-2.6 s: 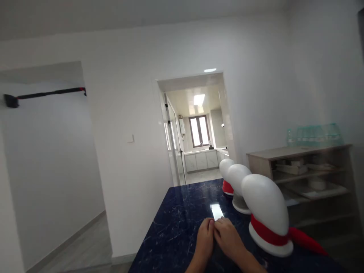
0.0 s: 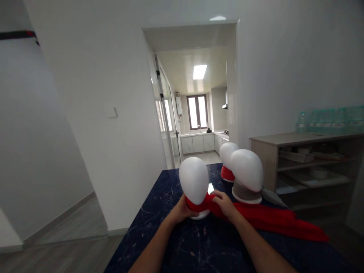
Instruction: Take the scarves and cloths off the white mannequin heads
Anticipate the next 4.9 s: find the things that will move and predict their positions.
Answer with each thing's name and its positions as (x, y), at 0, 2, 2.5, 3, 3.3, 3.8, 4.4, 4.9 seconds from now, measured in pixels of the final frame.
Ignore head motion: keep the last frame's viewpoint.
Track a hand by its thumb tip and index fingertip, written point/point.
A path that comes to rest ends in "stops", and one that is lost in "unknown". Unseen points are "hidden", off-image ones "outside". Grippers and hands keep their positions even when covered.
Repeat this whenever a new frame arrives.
long red scarf: (250, 215) (196, 222) (245, 188) (188, 192) (142, 195) (168, 205) (178, 210) (164, 212)
left hand: (199, 216)/(193, 190) (184, 239)/(183, 210) unknown

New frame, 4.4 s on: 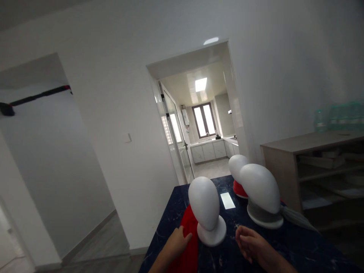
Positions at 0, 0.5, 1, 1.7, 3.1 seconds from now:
white mannequin head: (205, 208) (207, 205) (168, 193) (165, 203) (165, 202)
long red scarf: (189, 243) (171, 257) stops
gray scarf: (268, 215) (268, 215) (268, 215) (268, 215) (257, 217)
left hand: (193, 233)/(189, 229) (220, 225)/(203, 206) (182, 204)/(178, 200) (170, 220)/(165, 218) (211, 231)/(206, 221)
right hand: (239, 238)/(238, 239) (243, 236)/(242, 238) (243, 237)/(243, 239) (243, 236)/(242, 239) (266, 213)/(269, 198)

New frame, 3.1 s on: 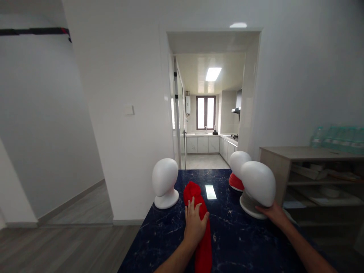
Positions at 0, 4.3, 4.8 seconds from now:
white mannequin head: (258, 187) (238, 209) (238, 209)
gray scarf: (254, 206) (202, 225) (204, 226)
left hand: (207, 213)/(201, 204) (195, 203)/(201, 199) (204, 173)/(203, 181)

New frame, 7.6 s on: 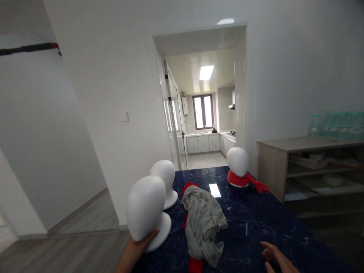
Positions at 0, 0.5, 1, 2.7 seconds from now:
small red scarf: (243, 180) (243, 180) (243, 180) (230, 181)
left hand: (156, 230)/(149, 225) (145, 241)/(138, 225) (195, 233)/(200, 224) (209, 226)/(208, 229)

